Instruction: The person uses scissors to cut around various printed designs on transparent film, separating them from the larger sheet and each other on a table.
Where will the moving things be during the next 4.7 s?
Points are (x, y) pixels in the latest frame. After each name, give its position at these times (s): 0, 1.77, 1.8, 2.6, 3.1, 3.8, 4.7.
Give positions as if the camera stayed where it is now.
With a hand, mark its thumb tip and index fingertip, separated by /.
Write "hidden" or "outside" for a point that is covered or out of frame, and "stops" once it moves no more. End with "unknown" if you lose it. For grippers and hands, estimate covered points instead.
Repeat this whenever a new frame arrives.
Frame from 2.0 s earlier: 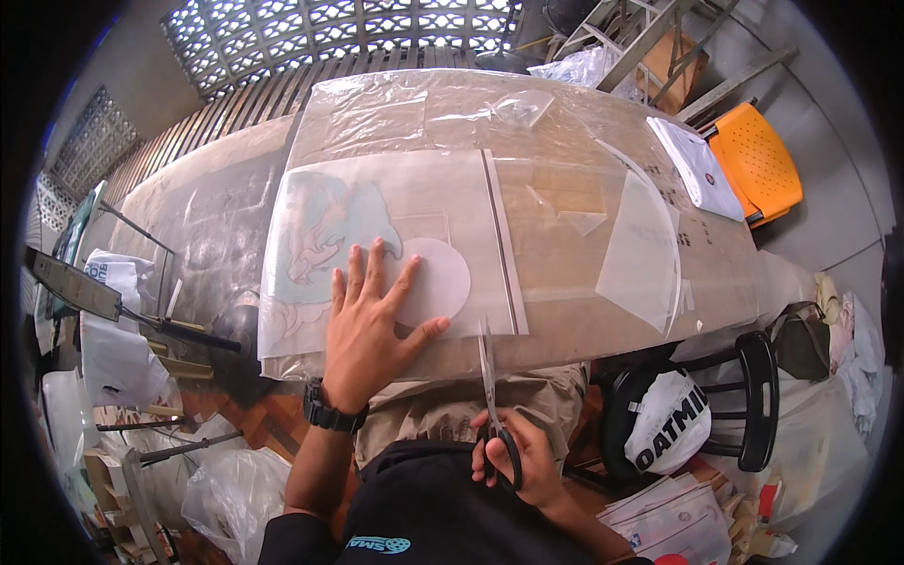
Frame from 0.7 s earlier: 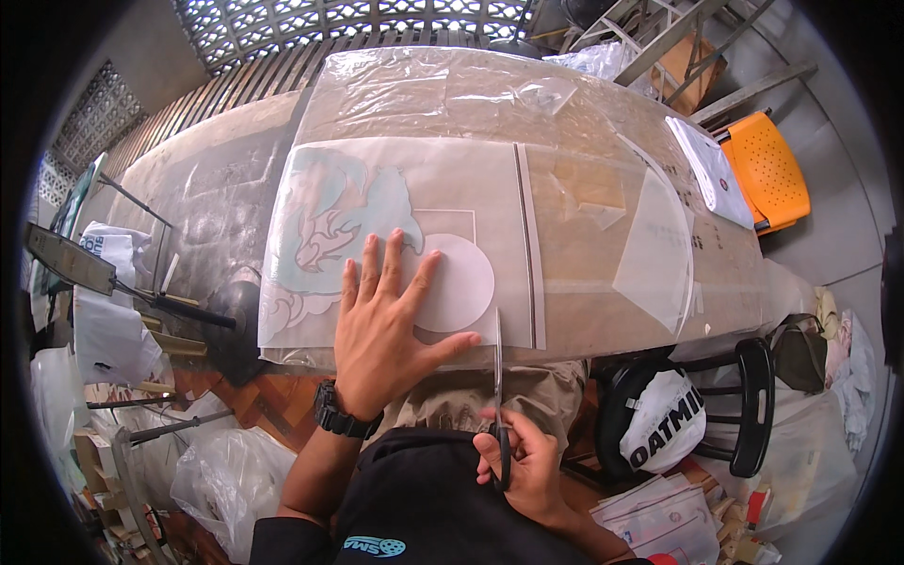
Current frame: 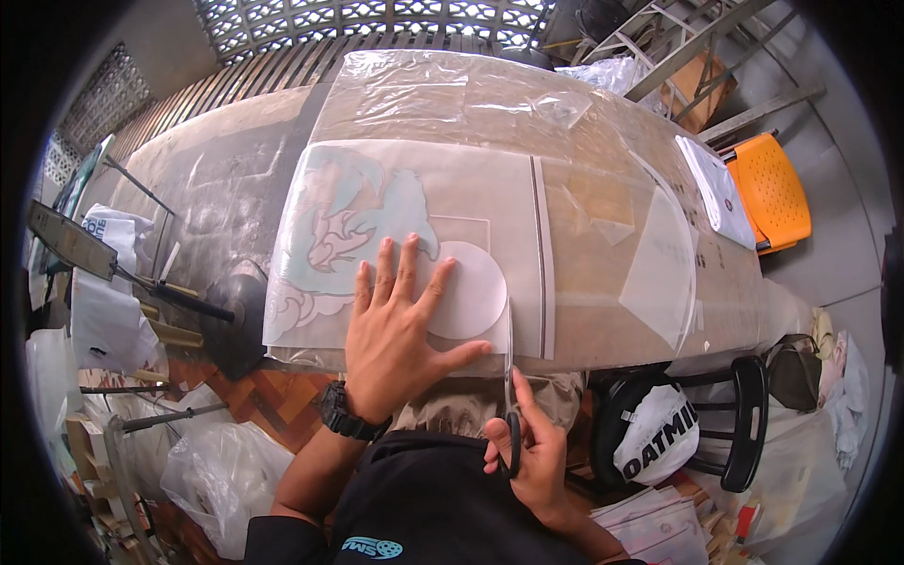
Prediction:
black-handled scissors: (510, 395) (512, 287) (512, 283) (532, 206) (601, 281) (653, 270) (553, 360)
red koi print film sheet: (401, 247) (393, 245) (393, 245) (395, 241) (402, 249) (415, 235) (346, 183)
wide film offcut with dark stripe: (537, 254) (537, 254) (537, 254) (537, 254) (624, 231) (665, 232) (665, 232)
right hand: (485, 426)/(511, 371) (496, 287)/(507, 268) (495, 282)/(506, 263) (506, 202)/(527, 183) (601, 314)/(613, 279) (637, 301)/(650, 269) (536, 394)/(530, 358)

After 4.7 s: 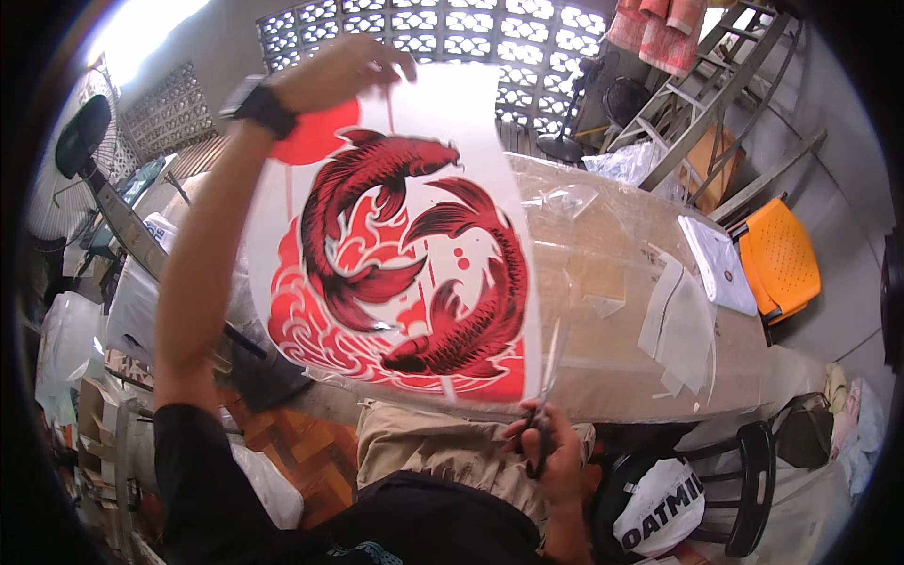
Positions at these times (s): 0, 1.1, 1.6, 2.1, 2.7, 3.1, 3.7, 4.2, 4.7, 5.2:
black-handled scissors: (544, 405) (525, 474) (513, 457) (519, 443) (527, 419) (525, 418) (538, 386) (551, 356) (564, 321) (604, 273)
red koi print film sheet: (395, 247) (468, 294) (460, 299) (465, 302) (462, 304) (461, 305) (464, 303) (466, 300) (465, 296) (454, 311)
thin film edge strip: hidden hidden hidden hidden hidden hidden hidden hidden (530, 400) (621, 315)
left hand: (396, 83)/(414, 84) (367, 362)/(413, 338) (495, 403)/(495, 341) (463, 424)/(500, 404) (447, 441)/(496, 419) (446, 442)/(497, 420) (450, 443)/(502, 421) (448, 443)/(501, 425) (453, 450)/(508, 427) (436, 460)/(488, 435)
right hand: (525, 429)/(526, 406) (519, 511)/(499, 481) (495, 465)/(496, 456) (500, 450)/(498, 444) (502, 424)/(504, 430) (501, 425)/(536, 400) (512, 390)/(548, 367) (530, 356)/(557, 342) (544, 317)/(563, 316) (583, 254)/(608, 253)

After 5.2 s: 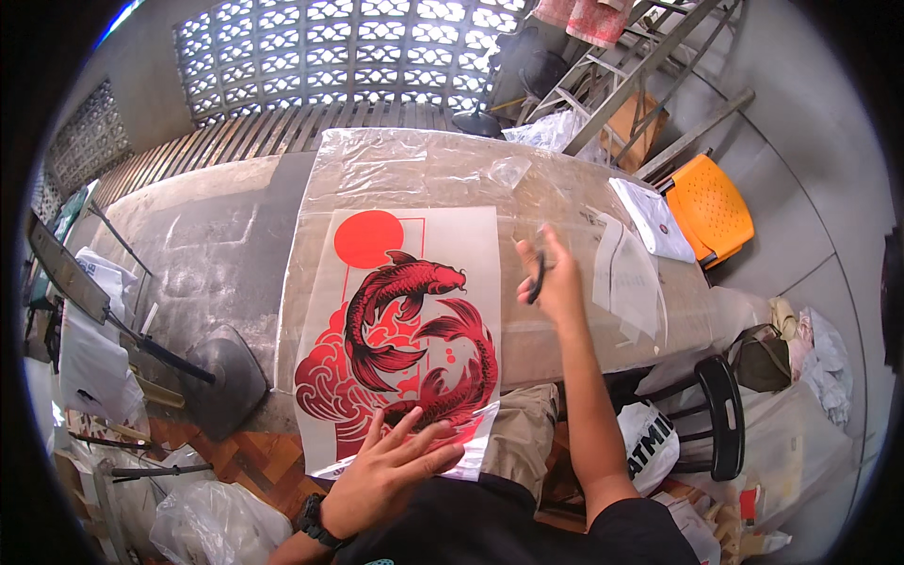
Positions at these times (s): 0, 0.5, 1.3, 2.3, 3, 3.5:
black-handled scissors: (540, 266) (632, 268) (452, 322) (589, 327) stops
red koi print film sheet: (401, 336) (404, 331) (307, 240) (480, 214) (679, 221) (658, 226)
thin film edge strip: (562, 307) (614, 225) (654, 261) stops
left hand: (422, 474)/(462, 446) (418, 453)/(445, 417) (191, 171)/(197, 152) (481, 156)/(490, 139) (460, 275)/(472, 250) (462, 287)/(474, 267)
right hand: (516, 249)/(540, 237) (618, 244)/(617, 254) (474, 334)/(458, 308) (482, 316)/(523, 254) (689, 260)/(696, 258) (676, 262)/(680, 261)

